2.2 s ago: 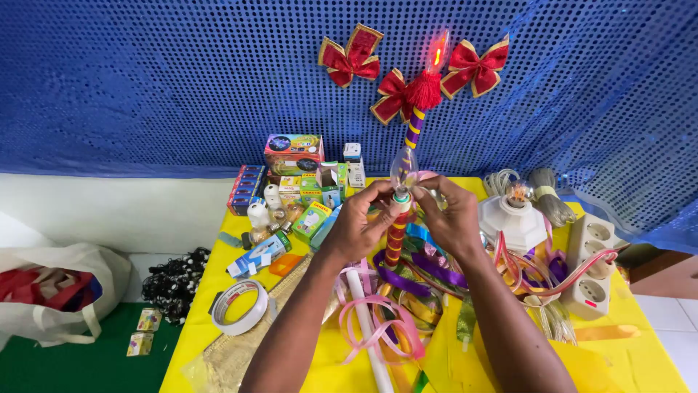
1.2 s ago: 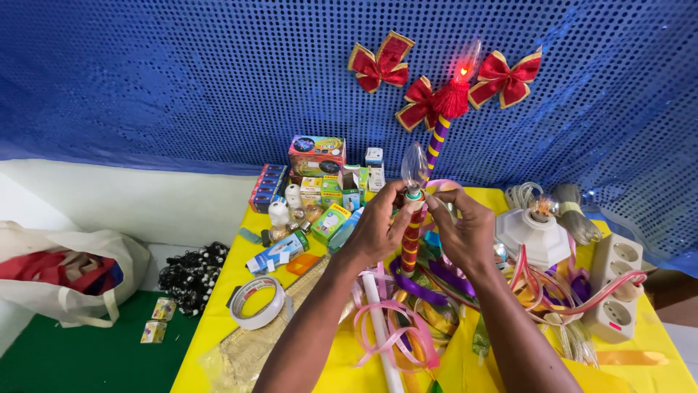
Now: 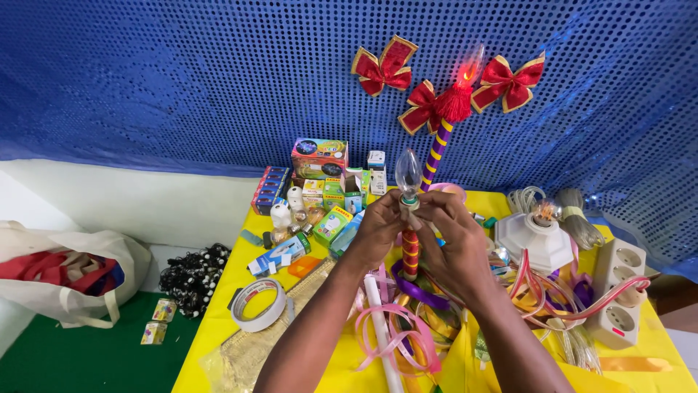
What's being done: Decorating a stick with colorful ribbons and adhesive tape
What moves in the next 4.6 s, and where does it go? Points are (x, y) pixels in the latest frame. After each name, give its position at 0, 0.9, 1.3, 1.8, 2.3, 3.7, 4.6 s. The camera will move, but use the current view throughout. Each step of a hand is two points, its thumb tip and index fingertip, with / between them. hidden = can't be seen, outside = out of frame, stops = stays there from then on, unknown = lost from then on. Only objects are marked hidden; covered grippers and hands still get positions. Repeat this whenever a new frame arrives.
red and yellow striped stick with clear bulb: (410, 225) (410, 223) (409, 220) (416, 220) (431, 215) (422, 223) (415, 221)
pale cream ribbon strip: (411, 212) (413, 205) (410, 202) (415, 203) (424, 207) (422, 202) (412, 202)
left hand: (418, 215)/(411, 202) (407, 201)/(422, 186) (400, 199)/(418, 200) (408, 196)/(412, 182) (415, 211)/(419, 209) (426, 216)/(412, 206) (395, 198)/(400, 198)
right hand: (413, 218)/(412, 216) (416, 215)/(410, 209) (414, 215)/(425, 201) (412, 219)/(426, 188) (428, 213)/(446, 182) (421, 216)/(426, 186) (409, 222)/(420, 193)

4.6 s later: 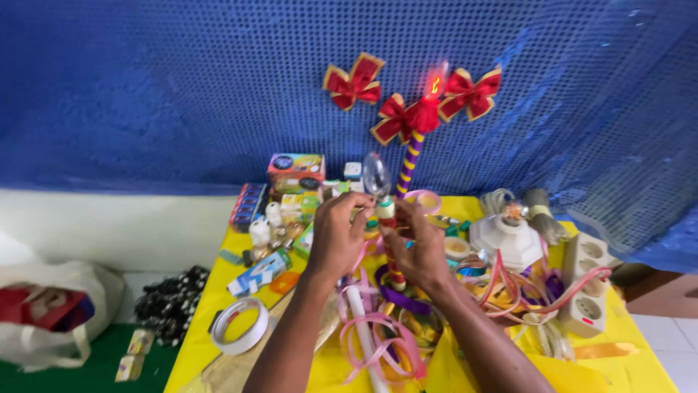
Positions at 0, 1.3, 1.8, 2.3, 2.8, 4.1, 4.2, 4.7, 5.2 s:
pale cream ribbon strip: (384, 211) (382, 211) (383, 211) (382, 213) (377, 213) (388, 205) (387, 206) (379, 210) (397, 198)
left hand: (368, 208)/(373, 208) (370, 203)/(375, 207) (373, 203)/(378, 206) (371, 204)/(377, 206) (368, 204)/(368, 199) (388, 212)/(377, 196) (387, 212)/(377, 196) (387, 212)/(374, 202) (381, 211)/(374, 195)
right hand: (384, 231)/(392, 201) (383, 230)/(388, 196) (384, 228)/(390, 196) (387, 230)/(394, 197) (380, 231)/(386, 199) (394, 225)/(394, 192) (393, 227)/(394, 194) (388, 234)/(386, 200) (395, 220)/(409, 181)

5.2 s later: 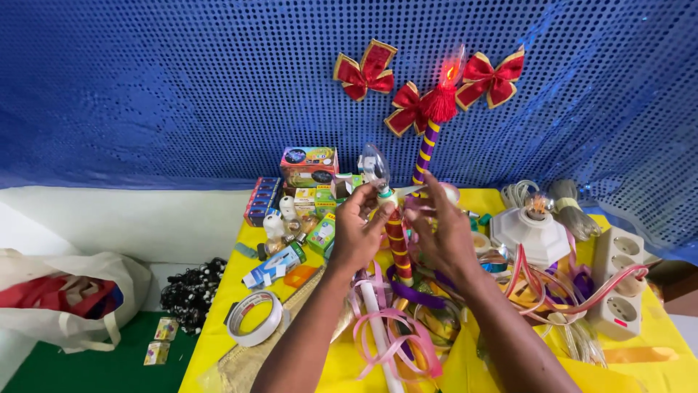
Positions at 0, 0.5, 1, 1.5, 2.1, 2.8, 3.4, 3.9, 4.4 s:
red and yellow striped stick with clear bulb: (393, 221) (393, 221) (391, 224) (374, 217) (380, 219) (387, 221) (391, 223) (397, 222) (399, 219)
pale cream ribbon strip: (411, 191) (435, 198) (428, 206) (397, 226) (400, 209) (386, 236) (395, 228) (394, 231) (378, 208)
left hand: (394, 205)/(387, 189) (392, 209)/(388, 196) (398, 211)/(382, 191) (380, 196)/(371, 183) (385, 198)/(374, 186) (396, 205)/(386, 192) (405, 213)/(396, 192) (395, 205)/(381, 193) (393, 208)/(389, 207)
right hand: (410, 214)/(424, 174) (438, 195)/(440, 193) (421, 210)/(417, 205) (384, 247)/(382, 259) (388, 244)/(399, 201) (448, 279)/(425, 281) (391, 229)/(392, 187) (401, 226)/(401, 185) (398, 221)/(405, 185)

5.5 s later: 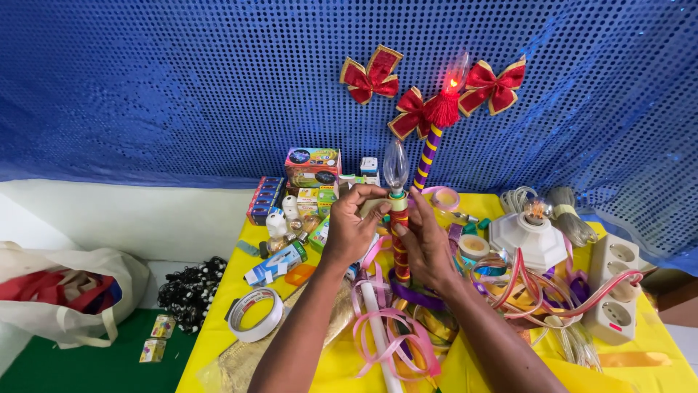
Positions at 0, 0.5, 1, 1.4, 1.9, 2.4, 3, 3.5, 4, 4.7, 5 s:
pale cream ribbon strip: (383, 204) (387, 207) (392, 207) (394, 210) (397, 207) (394, 210) (414, 198) (416, 212) (412, 220) stops
right hand: (404, 227)/(414, 192) (399, 228)/(405, 191) (399, 227)/(407, 192) (397, 230)/(403, 198) (400, 228)/(405, 195) (399, 230)/(403, 196) (428, 205)/(425, 202) (429, 227)/(428, 225) (420, 234)/(415, 230) stops

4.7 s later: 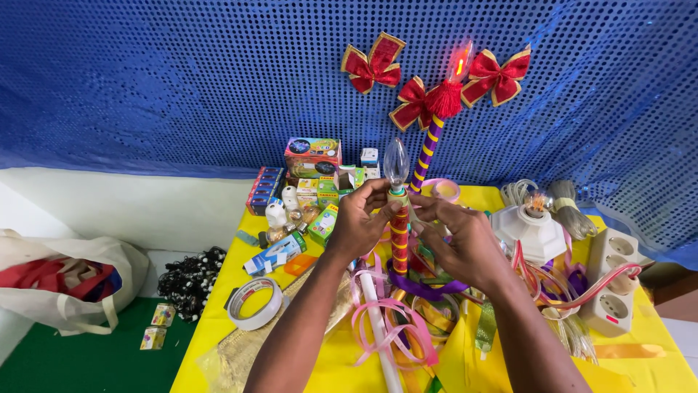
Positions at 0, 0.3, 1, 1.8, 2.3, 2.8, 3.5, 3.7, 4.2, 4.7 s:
pale cream ribbon strip: (412, 213) (411, 213) (437, 222) (391, 209) (387, 209) (387, 228) (360, 192) (396, 227) (395, 209) (394, 200)
left hand: (401, 203)/(397, 185) (401, 204)/(397, 185) (399, 210)/(400, 192) (398, 204)/(400, 183) (400, 204)/(394, 185) (398, 230)/(398, 199) (343, 172)/(376, 186) (327, 171)/(381, 189) (403, 223)/(396, 206) (385, 194)/(386, 196)
right hand: (417, 227)/(416, 226) (417, 227)/(417, 226) (443, 209)/(434, 217) (398, 226)/(408, 190) (398, 217)/(408, 184) (405, 214)/(414, 181) (403, 213)/(413, 183) (404, 213)/(414, 182) (406, 215)/(413, 183) (399, 216)/(408, 185)

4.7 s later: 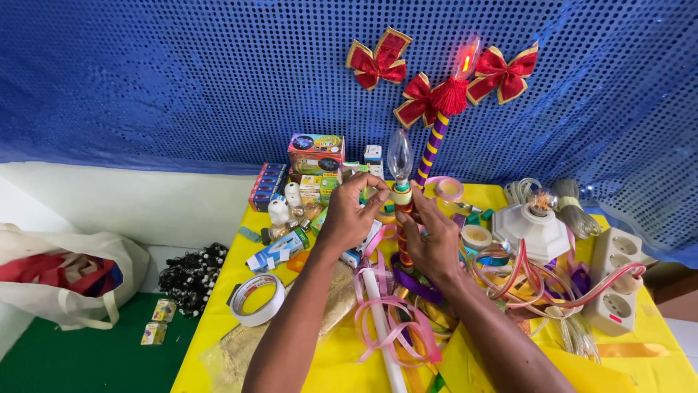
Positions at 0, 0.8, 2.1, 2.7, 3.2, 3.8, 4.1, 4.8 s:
red and yellow striped stick with clear bulb: (404, 211) (408, 209) (403, 211) (411, 220) (415, 223) (400, 215) (401, 215) (405, 220)
pale cream ribbon strip: (397, 198) (407, 194) (424, 183) (431, 191) (435, 191) (405, 204) (411, 200) (402, 206)
left hand: (387, 191)/(389, 194) (407, 195)/(402, 182) (401, 193)/(407, 186) (410, 202)/(415, 195) (418, 208)/(420, 201) (404, 194)/(399, 188) (400, 190)/(397, 188) (392, 197)/(397, 203)
right hand: (401, 213)/(412, 182) (406, 211)/(417, 178) (431, 196)/(442, 170) (450, 186)/(450, 190) (462, 183)/(458, 190) (412, 217)/(409, 220) (427, 209)/(422, 215) (400, 233)/(397, 215)

